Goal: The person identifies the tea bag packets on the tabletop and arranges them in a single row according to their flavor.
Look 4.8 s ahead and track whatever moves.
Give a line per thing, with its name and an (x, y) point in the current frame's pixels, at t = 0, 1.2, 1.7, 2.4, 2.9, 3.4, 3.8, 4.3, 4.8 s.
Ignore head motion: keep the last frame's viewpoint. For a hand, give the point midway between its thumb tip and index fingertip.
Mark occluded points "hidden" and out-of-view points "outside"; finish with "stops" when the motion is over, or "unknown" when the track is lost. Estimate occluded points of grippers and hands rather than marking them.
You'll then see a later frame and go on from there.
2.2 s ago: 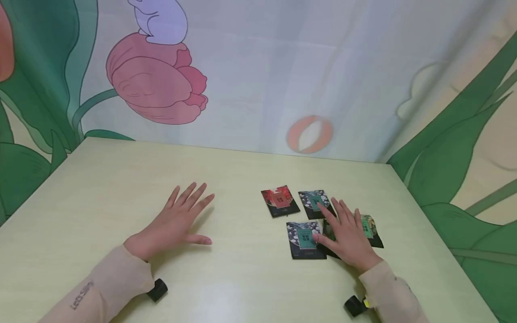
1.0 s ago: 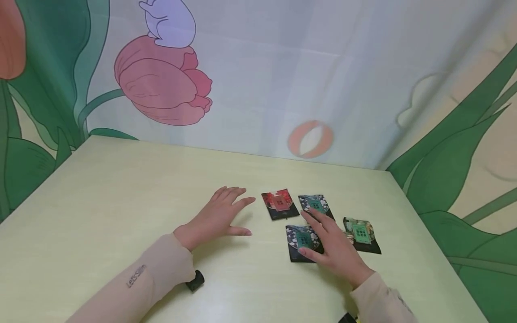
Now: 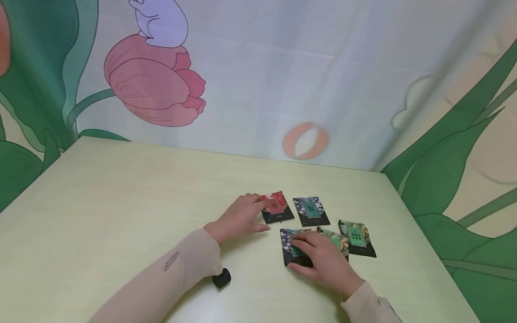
red tea bag packet: (276, 207) (276, 208) (271, 210) (262, 211) (256, 215) (251, 218) (245, 220) (237, 223) (229, 226)
left hand: (270, 212) (273, 212) (268, 213) (261, 215) (254, 219) (248, 222) (242, 224) (236, 227) (228, 229)

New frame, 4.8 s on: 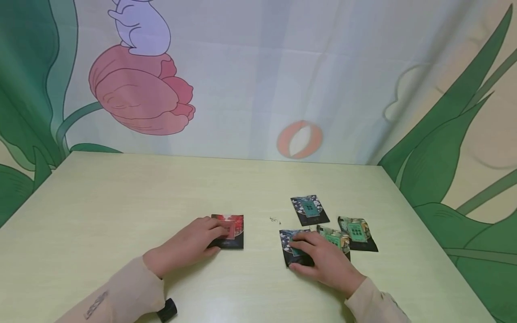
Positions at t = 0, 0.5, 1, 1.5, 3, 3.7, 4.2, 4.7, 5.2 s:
red tea bag packet: (227, 231) (220, 235) (217, 237) stops
blue floral tea bag packet: (299, 248) (299, 248) (299, 248) (295, 245) (272, 238) (261, 237) (255, 238) stops
left hand: (226, 235) (219, 239) (216, 242) stops

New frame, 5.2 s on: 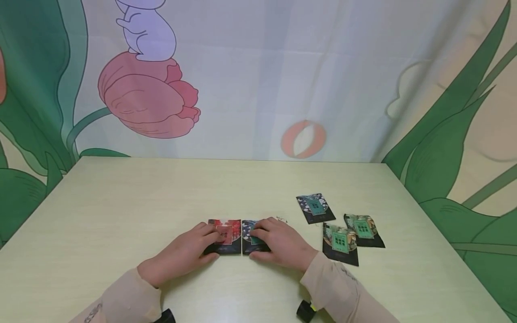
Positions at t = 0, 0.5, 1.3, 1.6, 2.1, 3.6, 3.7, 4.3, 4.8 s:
blue floral tea bag packet: (315, 207) (315, 207) (315, 207) (315, 207) (315, 207) (309, 209) (307, 210) (300, 214) (292, 216)
right hand: (250, 237) (253, 232) (279, 215) (290, 212) (303, 210) (301, 212) (300, 213) (294, 216) (286, 218)

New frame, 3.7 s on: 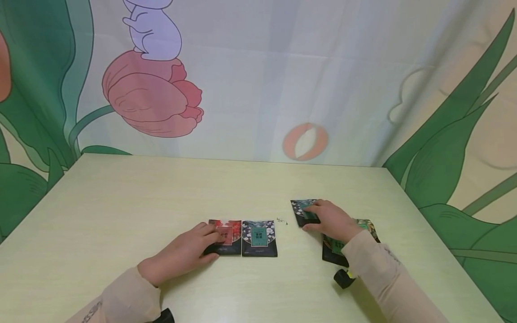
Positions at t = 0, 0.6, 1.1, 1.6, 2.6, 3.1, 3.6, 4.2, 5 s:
blue floral tea bag packet: (308, 213) (301, 216) (292, 218) (289, 221) (291, 232) (293, 237) stops
right hand: (301, 215) (294, 218) (287, 220) (283, 224) (285, 234) (285, 237) (285, 237) (287, 234) (300, 234)

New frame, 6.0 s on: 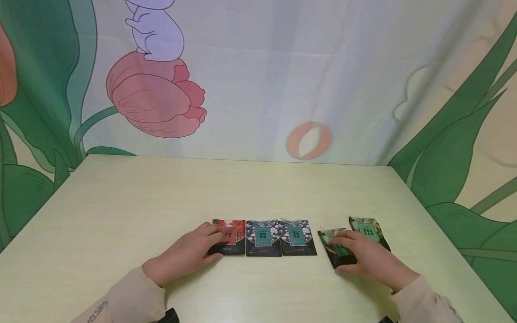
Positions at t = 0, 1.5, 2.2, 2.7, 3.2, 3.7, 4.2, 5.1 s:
green tea bag packet: (342, 248) hidden (332, 239) (330, 238) stops

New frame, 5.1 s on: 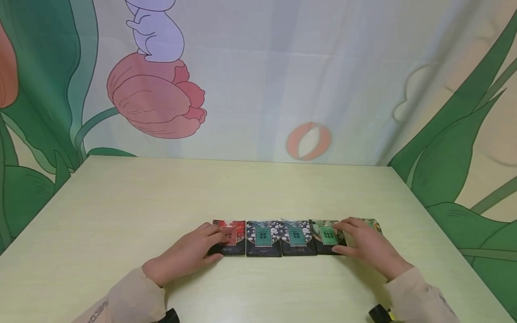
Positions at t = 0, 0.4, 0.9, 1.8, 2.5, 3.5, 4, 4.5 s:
right hand: (327, 232) (335, 230) (343, 230) (349, 226) (346, 227) (341, 228) stops

